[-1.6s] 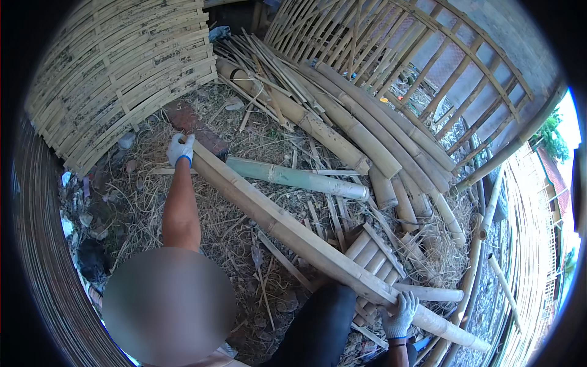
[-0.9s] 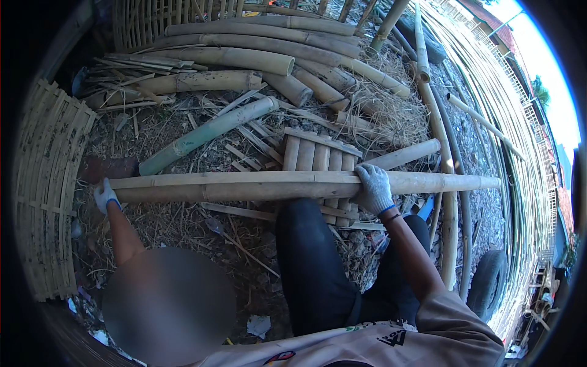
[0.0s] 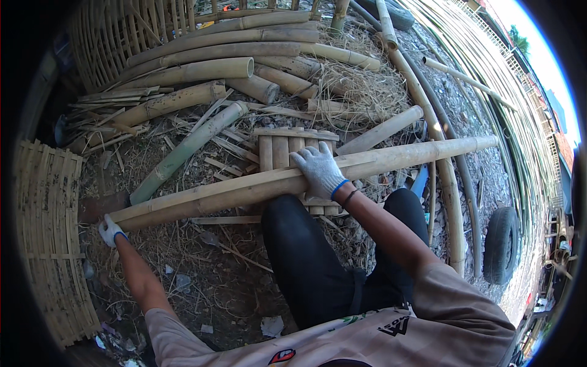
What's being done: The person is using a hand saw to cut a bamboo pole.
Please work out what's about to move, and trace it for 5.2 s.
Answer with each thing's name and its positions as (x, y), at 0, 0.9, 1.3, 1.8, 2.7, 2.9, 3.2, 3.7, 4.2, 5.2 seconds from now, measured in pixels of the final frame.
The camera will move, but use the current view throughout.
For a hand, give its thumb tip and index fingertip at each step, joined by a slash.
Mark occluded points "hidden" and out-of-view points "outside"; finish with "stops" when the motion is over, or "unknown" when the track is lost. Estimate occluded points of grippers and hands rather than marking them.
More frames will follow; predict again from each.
long thick tan bamboo pole: (344, 168) (341, 165) (361, 159) (369, 164) (362, 160) (366, 159) (369, 159) (378, 158) stops
thin flat bamboo strip: (218, 188) (227, 181) (239, 177) (257, 175) (241, 179) stops
hand saw with wooden handle: (418, 186) (418, 186) (418, 186) (418, 186) (410, 212) (448, 217) (446, 189) (401, 187) (402, 197) (399, 184)
left hand: (104, 212)/(103, 221) (244, 148)/(223, 119) (331, 187)/(319, 153) (334, 186)/(329, 155) (327, 184)/(317, 155) (331, 185)/(321, 156) stops
right hand: (308, 190)/(294, 155) (273, 182)/(257, 171) (262, 176)/(255, 172) (280, 195)/(275, 177) (388, 240)/(394, 240) (447, 241)/(446, 245) (454, 233)/(447, 242) (405, 218)/(401, 228) (406, 230)/(401, 238) (398, 219)/(394, 226)

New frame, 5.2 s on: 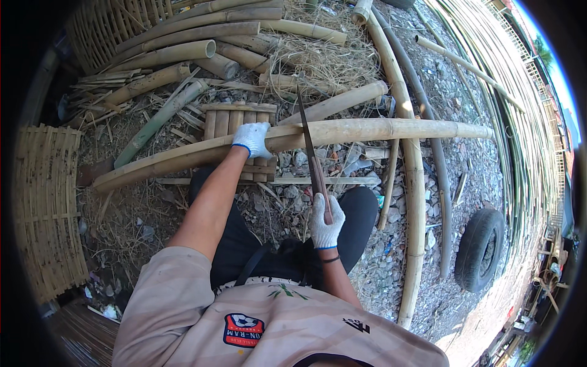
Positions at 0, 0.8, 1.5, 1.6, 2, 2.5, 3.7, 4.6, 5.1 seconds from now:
long thick tan bamboo pole: (319, 133) (320, 134) (322, 133) (321, 132) (325, 129) (323, 131) (323, 129) (307, 133) (311, 133)
thin flat bamboo strip: (193, 148) (195, 148) (195, 145) (195, 146) (195, 142) (190, 142) (183, 117) stops
hand saw with wooden handle: (312, 158) (314, 168) (308, 127) (308, 130) (308, 121) (307, 133) (310, 135) (286, 139) (295, 161)
left hand: (269, 155)/(266, 131) (270, 155)/(265, 133) (273, 154)/(267, 130) (271, 154)/(266, 131) (272, 155)/(267, 130) (274, 156)/(269, 129) (277, 153)/(278, 119) (270, 152)/(267, 127) (282, 148)/(278, 128)
right hand: (318, 195)/(316, 201) (322, 208)/(321, 218) (312, 156)/(312, 168) (313, 160)/(313, 170) (313, 147)/(313, 156) (309, 160)/(309, 168) (313, 156)/(312, 164) (287, 162)/(289, 169) (297, 193)/(301, 202)

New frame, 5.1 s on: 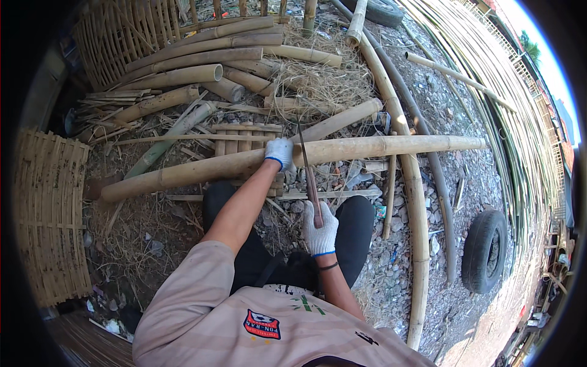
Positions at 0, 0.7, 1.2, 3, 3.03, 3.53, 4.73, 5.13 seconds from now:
hand saw with wooden handle: (307, 170) (318, 190) (313, 173) (309, 146) (308, 145) (315, 180) (316, 187) (310, 160)
right hand: (308, 203)/(311, 213) (325, 231)/(326, 241) (314, 205)/(315, 211) (305, 173)/(306, 182) (305, 172)/(306, 180) (315, 214)/(316, 220) (317, 218)/(318, 225) (312, 192)/(312, 199)

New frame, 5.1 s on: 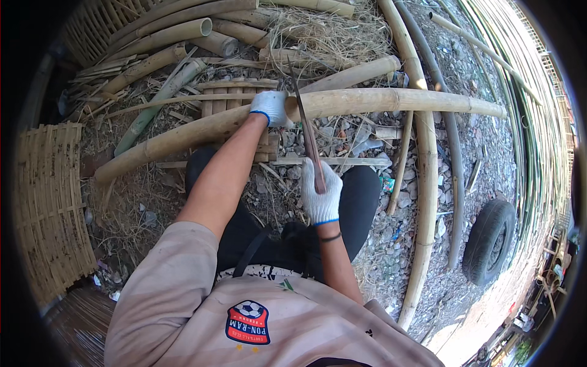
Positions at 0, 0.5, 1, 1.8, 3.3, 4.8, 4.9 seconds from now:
hand saw with wooden handle: (305, 124) (307, 153) (307, 147) (307, 97) (302, 96) (303, 146) (308, 172)
right hand: (306, 163)/(307, 170) (307, 186)/(308, 190) (304, 183)/(307, 192) (304, 132)/(304, 141) (296, 125)/(299, 135) (302, 180)/(305, 188) (308, 210)/(310, 217)

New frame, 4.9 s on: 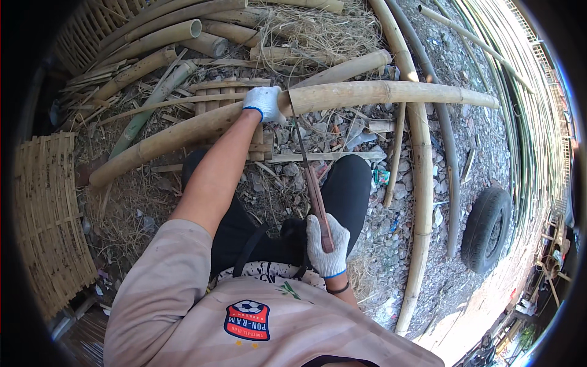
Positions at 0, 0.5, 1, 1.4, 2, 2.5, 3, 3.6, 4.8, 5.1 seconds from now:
long thick tan bamboo pole: (306, 99) (308, 99) (308, 97) (305, 96) (320, 96) (322, 94) (319, 93) (307, 99) (320, 98) (302, 98)
hand saw with wooden handle: (307, 168) (307, 154) (303, 134) (305, 154) (301, 84) (297, 76) (299, 86) (303, 134) (301, 89) (305, 159)
right hand: (309, 205)/(311, 212) (309, 185)/(309, 192) (306, 169)/(308, 177) (306, 193)/(309, 199) (302, 118)/(304, 128) (296, 108)/(299, 117) (297, 117)/(301, 128) (305, 170)/(307, 179) (303, 122)/(304, 132) (310, 198)/(313, 204)

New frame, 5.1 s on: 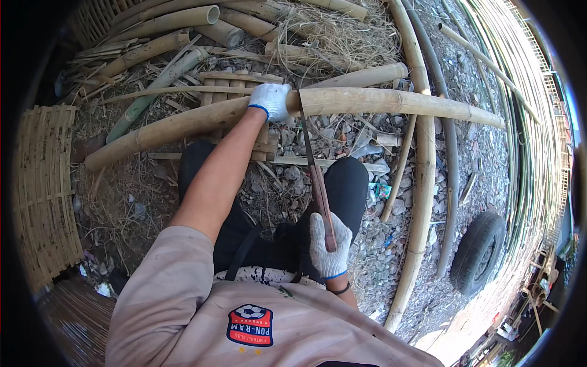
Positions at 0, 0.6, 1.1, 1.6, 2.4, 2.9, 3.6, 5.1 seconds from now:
long thick tan bamboo pole: (315, 101) (327, 102) (334, 102) (335, 101) (314, 97) (315, 96) (335, 98) (316, 93)
hand saw with wooden handle: (312, 165) (316, 111) (319, 100) (320, 95) (314, 164) (313, 162) (319, 88) (370, 189)
right hand: (313, 205)/(314, 212) (313, 148)/(313, 159) (311, 140)/(312, 151) (313, 132)/(313, 144) (314, 202)/(314, 206) (313, 201)/(314, 201) (311, 120)/(311, 133) (366, 274)/(356, 273)

